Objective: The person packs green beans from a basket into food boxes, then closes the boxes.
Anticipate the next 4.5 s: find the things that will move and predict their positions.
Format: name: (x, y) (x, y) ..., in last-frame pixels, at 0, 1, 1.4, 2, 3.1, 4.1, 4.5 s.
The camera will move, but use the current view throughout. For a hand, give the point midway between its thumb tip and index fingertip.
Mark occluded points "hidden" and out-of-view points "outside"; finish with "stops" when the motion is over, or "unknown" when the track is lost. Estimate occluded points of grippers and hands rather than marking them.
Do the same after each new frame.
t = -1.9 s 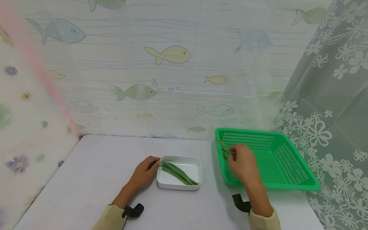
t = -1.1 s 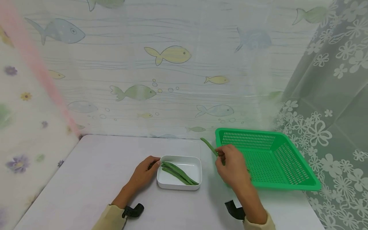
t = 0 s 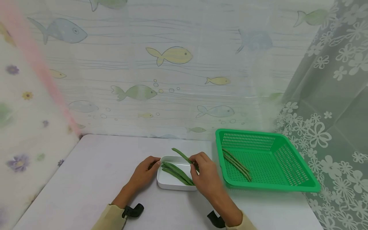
green bean: (188, 160) (179, 169) stops
right hand: (189, 163) (180, 171) (179, 170) (179, 170) (186, 163) (218, 147) (231, 146)

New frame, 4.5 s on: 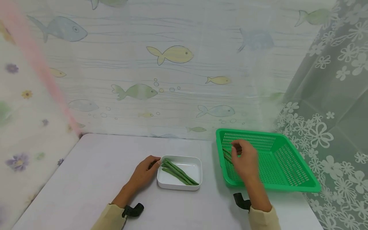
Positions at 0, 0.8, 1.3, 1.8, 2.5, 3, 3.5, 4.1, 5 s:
green bean: (236, 160) (236, 160) (236, 160) (236, 160) (235, 159) (235, 161) (236, 159) (238, 153) (229, 146)
right hand: (231, 146) (243, 154) (241, 159) (237, 163) (235, 165) (235, 165) (237, 160) (239, 156) (231, 150)

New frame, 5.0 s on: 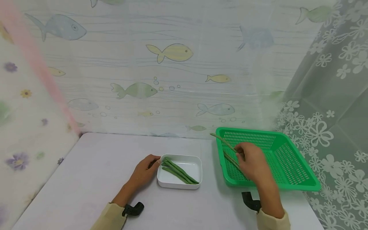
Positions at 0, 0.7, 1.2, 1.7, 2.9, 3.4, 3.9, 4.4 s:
green bean: (232, 148) (209, 151) (195, 155) (184, 159) (181, 167) stops
right hand: (234, 152) (213, 156) (200, 162) (190, 166) (185, 172) (185, 171) (187, 169) (194, 162)

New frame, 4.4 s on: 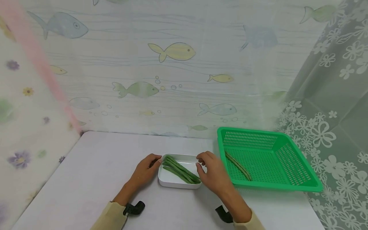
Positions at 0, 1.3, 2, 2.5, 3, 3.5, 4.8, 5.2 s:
right hand: (195, 162) (226, 149) (239, 155) (237, 163) (234, 169) (234, 170) (239, 162) (238, 158)

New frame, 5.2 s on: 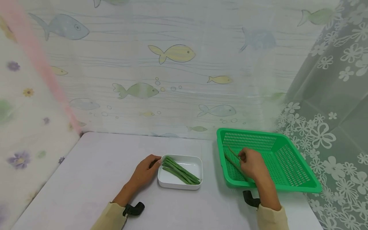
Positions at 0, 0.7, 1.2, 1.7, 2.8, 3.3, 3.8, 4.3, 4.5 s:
green bean: (240, 158) (236, 154) (221, 154) (207, 158) (180, 165) stops
right hand: (238, 159) (234, 155) (221, 157) (208, 161) (183, 167) stops

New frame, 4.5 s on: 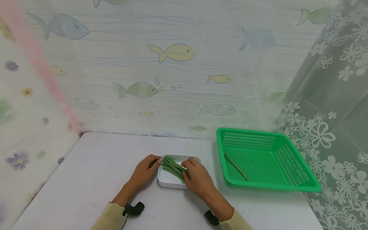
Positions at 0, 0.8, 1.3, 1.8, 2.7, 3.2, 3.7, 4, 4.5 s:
right hand: (181, 169) (192, 160) (206, 152) (220, 148) (231, 158) (228, 167) (228, 169) (228, 171) (233, 166)

